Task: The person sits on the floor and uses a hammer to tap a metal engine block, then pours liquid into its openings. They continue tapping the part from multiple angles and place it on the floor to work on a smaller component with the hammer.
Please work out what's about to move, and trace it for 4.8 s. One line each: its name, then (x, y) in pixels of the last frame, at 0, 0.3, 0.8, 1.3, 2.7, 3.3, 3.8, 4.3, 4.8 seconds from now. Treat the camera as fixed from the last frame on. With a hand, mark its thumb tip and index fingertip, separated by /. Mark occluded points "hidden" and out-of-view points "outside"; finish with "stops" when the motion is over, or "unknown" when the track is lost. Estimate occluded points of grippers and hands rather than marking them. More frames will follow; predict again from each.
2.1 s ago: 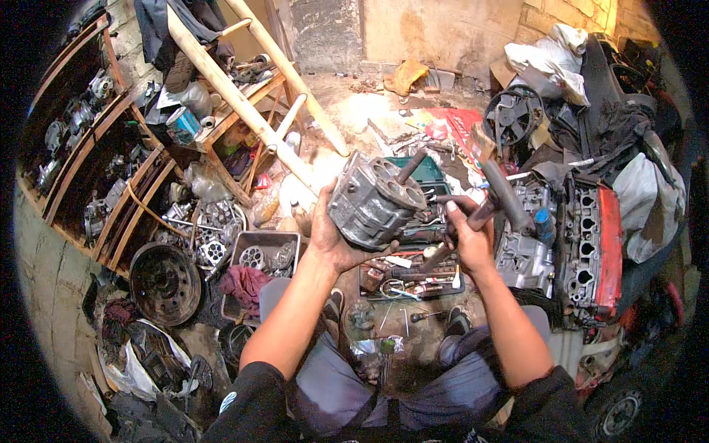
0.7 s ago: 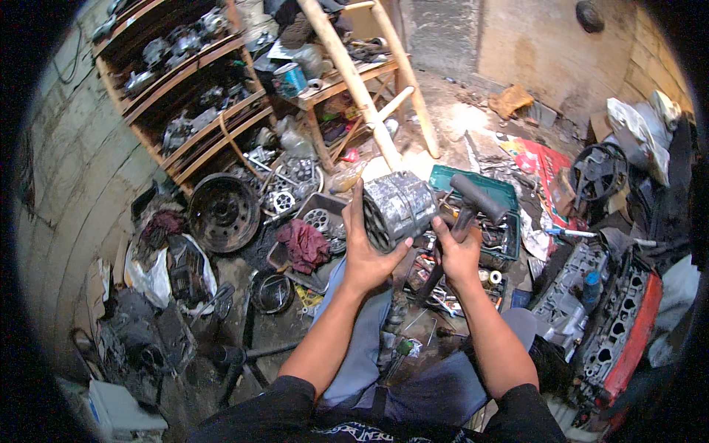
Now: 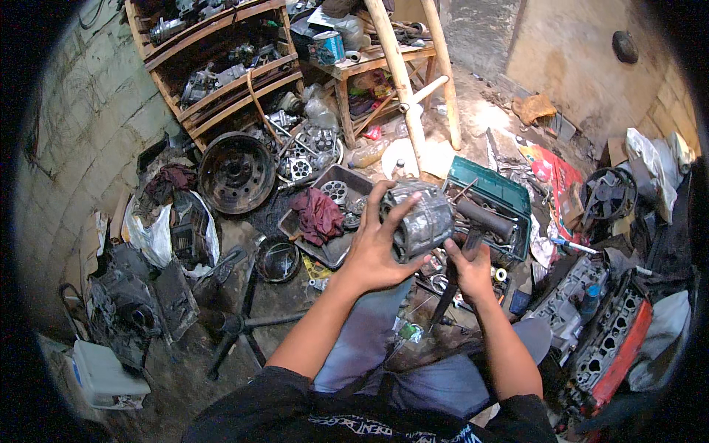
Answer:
metal engine block with shaft: (418, 219) (427, 220) (436, 216) (436, 218) (420, 211) (423, 209) (422, 211) (415, 207) (413, 208)
metal-handled hammer: (468, 250) (506, 256) (500, 274) (489, 267) (480, 291) (488, 251) (493, 244) (498, 262) (496, 298)
left hand: (423, 258)/(415, 195) (434, 253)/(434, 210) (441, 247)/(442, 203) (439, 248)/(441, 205) (425, 243)/(422, 200) (428, 244)/(424, 200) (425, 245)/(428, 204) (417, 240)/(414, 199) (417, 239)/(417, 198)
right hand: (446, 242)/(448, 241) (501, 231)/(504, 236) (495, 271)/(502, 255) (481, 272)/(497, 240) (469, 289)/(486, 256) (486, 252)/(501, 218) (489, 250)/(506, 216) (489, 266)/(506, 233) (478, 278)/(496, 247)

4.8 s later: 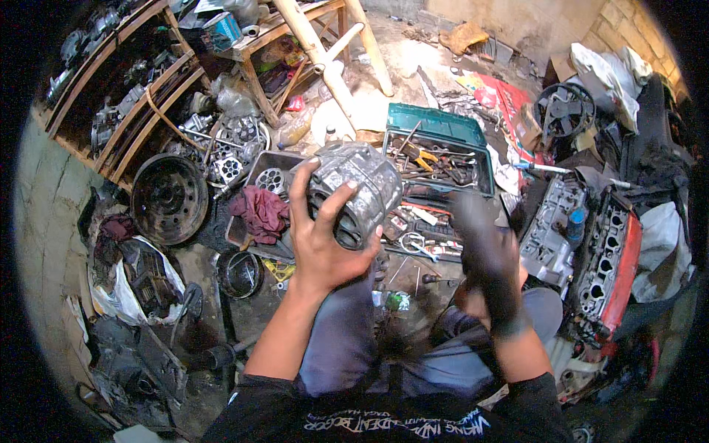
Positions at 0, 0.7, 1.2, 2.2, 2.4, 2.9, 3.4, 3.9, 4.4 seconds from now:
metal engine block with shaft: (354, 193) (363, 202) (372, 208) (380, 210) (382, 209) (370, 195) (349, 186) (369, 103) (410, 134)
metal-handled hammer: (485, 271) (522, 215) (499, 211) (487, 214) (487, 214) (526, 233) (545, 223) (558, 187) (524, 171)
left hand: (371, 225)/(355, 182) (374, 243)/(348, 205) (374, 255)/(344, 195) (373, 257)/(349, 189) (376, 255)/(350, 188) (358, 225)/(326, 168) (331, 199)/(310, 159) (310, 106)/(367, 72) (355, 114)/(384, 82)
right hand: (457, 250)/(471, 213) (540, 188)/(531, 170) (441, 187)/(441, 187) (424, 189)/(421, 194) (426, 187)/(422, 195) (488, 157)/(488, 170) (514, 177)/(509, 176) (520, 183)/(508, 169) (518, 192)/(496, 184)

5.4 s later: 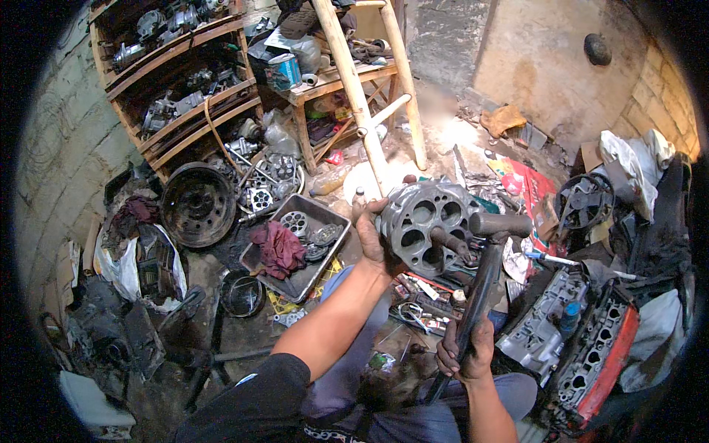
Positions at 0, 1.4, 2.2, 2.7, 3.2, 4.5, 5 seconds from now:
metal engine block with shaft: (429, 227) (252, 191) (266, 225) (296, 218) (394, 245) (426, 249) (426, 250)
metal-handled hammer: (475, 297) (421, 351) (418, 357) stops
plastic oil bottle with grey cap: (359, 204) (359, 204) (355, 195) (383, 204) (490, 228) (496, 240) (494, 240)
left hand: (383, 198)/(413, 177) (228, 195)/(270, 172) (236, 207)/(263, 191) (250, 204)/(279, 182) (339, 223)/(388, 210) (388, 232)/(429, 227) (383, 229)/(428, 226)
right hand: (486, 322)/(456, 312) (417, 361)/(426, 363) (349, 216)/(378, 201) (395, 213)/(412, 207) (508, 264)/(519, 205) (526, 265)/(524, 217) (524, 267)/(525, 218)

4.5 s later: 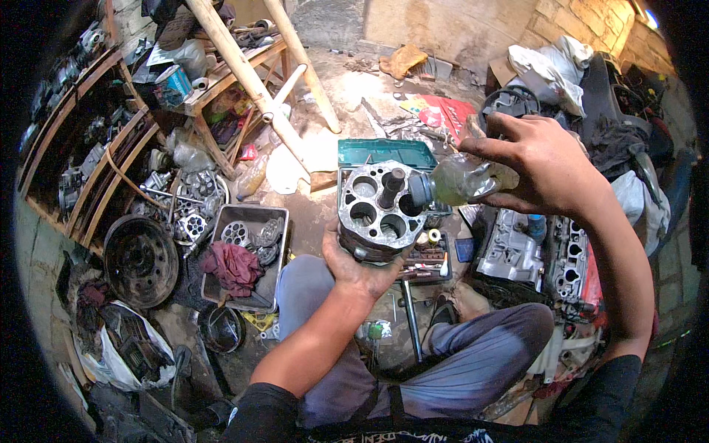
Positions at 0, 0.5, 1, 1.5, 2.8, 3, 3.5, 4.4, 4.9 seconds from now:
plastic oil bottle with grey cap: (468, 181) (466, 181) (469, 184) (465, 182) (465, 179) (465, 180) (466, 181) (481, 171) (519, 222)
left hand: (335, 209)/(374, 188) (329, 207)/(373, 187) (334, 212)/(373, 191) (332, 215)/(367, 191) (330, 213)/(363, 187) (329, 213)/(363, 188) (330, 211)/(364, 186) (316, 205)/(358, 180) (320, 207)/(354, 183)
right hand: (491, 192)/(474, 146) (489, 195)/(475, 148) (492, 199)/(478, 151) (489, 200)/(476, 151) (487, 201)/(482, 151) (487, 202)/(481, 152) (486, 202)/(479, 152) (481, 200)/(486, 150) (503, 217)/(511, 206)

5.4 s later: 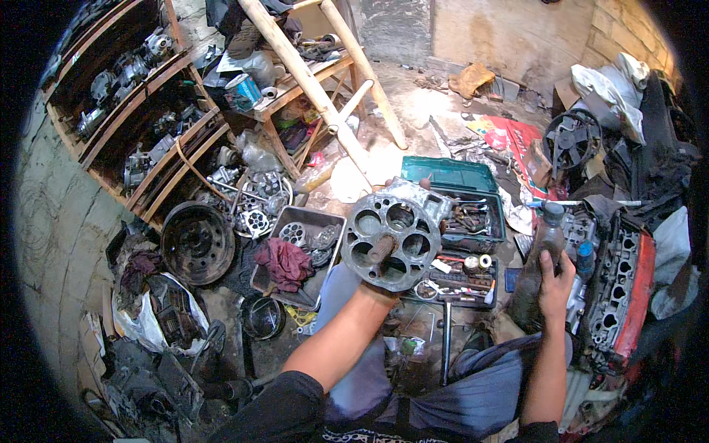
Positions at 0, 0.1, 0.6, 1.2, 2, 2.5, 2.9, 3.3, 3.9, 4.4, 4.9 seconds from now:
metal engine block with shaft: (393, 236) (393, 236) (393, 231) (391, 231) (396, 232) (337, 205) (297, 210) (285, 215) (366, 221) (446, 262) (482, 273)
plastic oil bottle with grey cap: (541, 266) (540, 266) (541, 268) (537, 266) (534, 266) (469, 250) (389, 247) (376, 257) stops
left hand: (376, 207)/(399, 186) (376, 206)/(398, 184) (379, 210)/(404, 188) (385, 223)/(406, 205) (346, 218)/(388, 186) (297, 210)/(318, 185) (274, 212)/(270, 193) (270, 217)/(260, 201) (353, 227)/(308, 186) (443, 287)/(421, 211) (453, 253)/(458, 214)
right hand: (540, 254)/(557, 249) (540, 255)/(557, 249) (540, 255)/(557, 250) (536, 254)/(552, 249) (534, 255)/(551, 249) (466, 242)/(476, 228) (384, 241)/(398, 232) (371, 257)/(388, 243) (420, 239)/(411, 235) (485, 256)/(456, 241) (508, 274)/(486, 255)

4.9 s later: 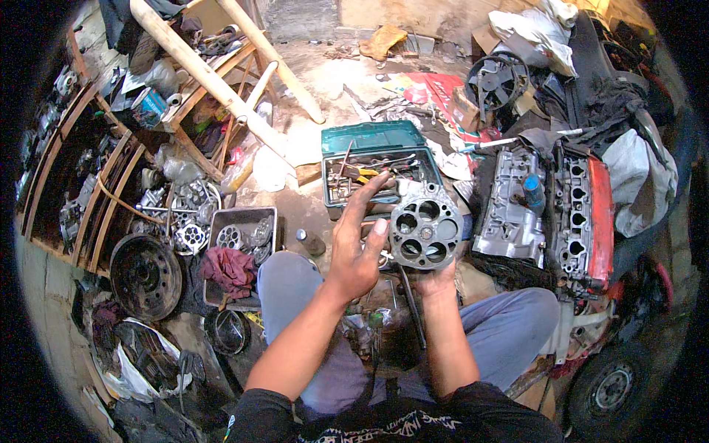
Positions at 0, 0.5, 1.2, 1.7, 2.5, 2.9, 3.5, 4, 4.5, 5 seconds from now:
metal engine block with shaft: (425, 229) (432, 233) (273, 202) (238, 221) (317, 209) (327, 207) stops
plastic oil bottle with grey cap: (310, 241) (310, 241) hidden hidden (355, 205) (359, 202) (353, 202) stops
left hand: (380, 218)/(377, 175) (424, 207)/(408, 180) (239, 189)/(241, 178) (218, 201)/(214, 193) (292, 188)/(287, 182) (305, 188)/(301, 184) stops
right hand: (453, 225)/(424, 210) (446, 229)/(427, 218) (361, 218)/(351, 218) (326, 245)/(340, 224) (400, 217)/(361, 165) (410, 212)/(367, 167) (405, 211)/(366, 166) (407, 207)/(374, 166) stops

